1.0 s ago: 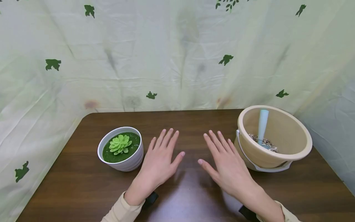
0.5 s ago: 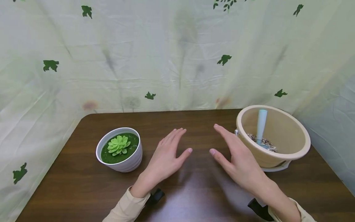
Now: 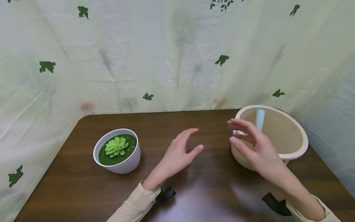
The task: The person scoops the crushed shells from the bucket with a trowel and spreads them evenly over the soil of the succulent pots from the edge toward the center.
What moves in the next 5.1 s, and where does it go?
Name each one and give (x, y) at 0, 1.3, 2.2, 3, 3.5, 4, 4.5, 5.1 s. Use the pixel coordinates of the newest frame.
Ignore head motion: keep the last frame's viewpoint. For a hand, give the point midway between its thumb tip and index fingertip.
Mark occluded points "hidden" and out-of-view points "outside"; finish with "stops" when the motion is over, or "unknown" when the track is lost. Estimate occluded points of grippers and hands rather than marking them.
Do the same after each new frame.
light blue trowel: (259, 125) (259, 125) (258, 131) (262, 128) (265, 118) (264, 125) (262, 130) (258, 132)
left hand: (196, 138) (228, 128) (241, 125) stops
right hand: (225, 131) (260, 114) (257, 115) (261, 109) (276, 102) (267, 108) (261, 111) (257, 113)

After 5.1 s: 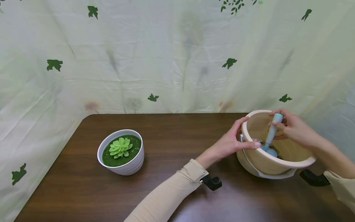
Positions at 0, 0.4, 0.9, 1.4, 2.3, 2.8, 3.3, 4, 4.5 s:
light blue trowel: (270, 138) (270, 138) (273, 137) (278, 135) hidden hidden hidden (272, 120) (258, 120)
left hand: (248, 130) (248, 130) (248, 130) (248, 130) (248, 130) (247, 130) (241, 133) (224, 143) (213, 158)
right hand: (265, 118) (267, 117) (277, 118) (288, 114) unknown

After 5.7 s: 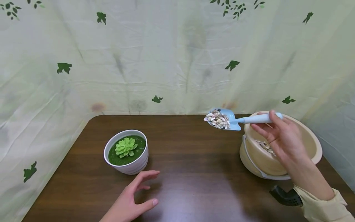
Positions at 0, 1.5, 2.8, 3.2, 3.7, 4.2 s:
light blue trowel: (241, 120) (212, 128) (176, 135) (168, 134) stops
left hand: (153, 185) (104, 158) (113, 149) stops
right hand: (264, 113) (237, 118) (194, 125) (186, 124) (183, 123) (181, 121)

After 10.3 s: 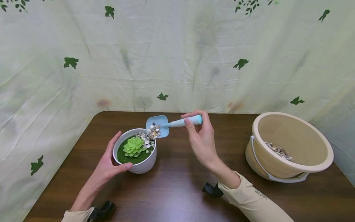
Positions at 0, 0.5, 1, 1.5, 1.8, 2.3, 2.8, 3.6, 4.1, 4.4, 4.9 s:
light blue trowel: (171, 125) (171, 125) (170, 125) (172, 126) (172, 127) (172, 127) (170, 128) (169, 129) (166, 131) (166, 131) (176, 123)
right hand: (181, 119) (181, 119) (180, 120) (181, 121) (181, 122) (180, 125) (179, 127) (177, 132) (175, 136) (175, 136) (190, 121)

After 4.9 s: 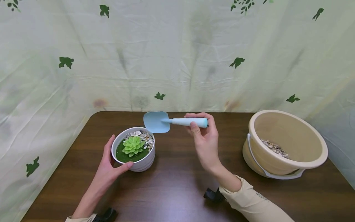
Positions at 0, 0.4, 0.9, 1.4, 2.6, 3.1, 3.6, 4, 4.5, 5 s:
light blue trowel: (173, 121) (185, 119) (200, 116) (218, 116) (267, 116) (290, 118) (312, 120) (306, 122) (295, 126) (288, 129)
left hand: (119, 148) (116, 153) (117, 171) (136, 183) (198, 170) (216, 159) (229, 141) (242, 136) (253, 135) (258, 132)
right hand: (187, 119) (200, 112) (218, 108) (238, 107) (298, 111) unknown

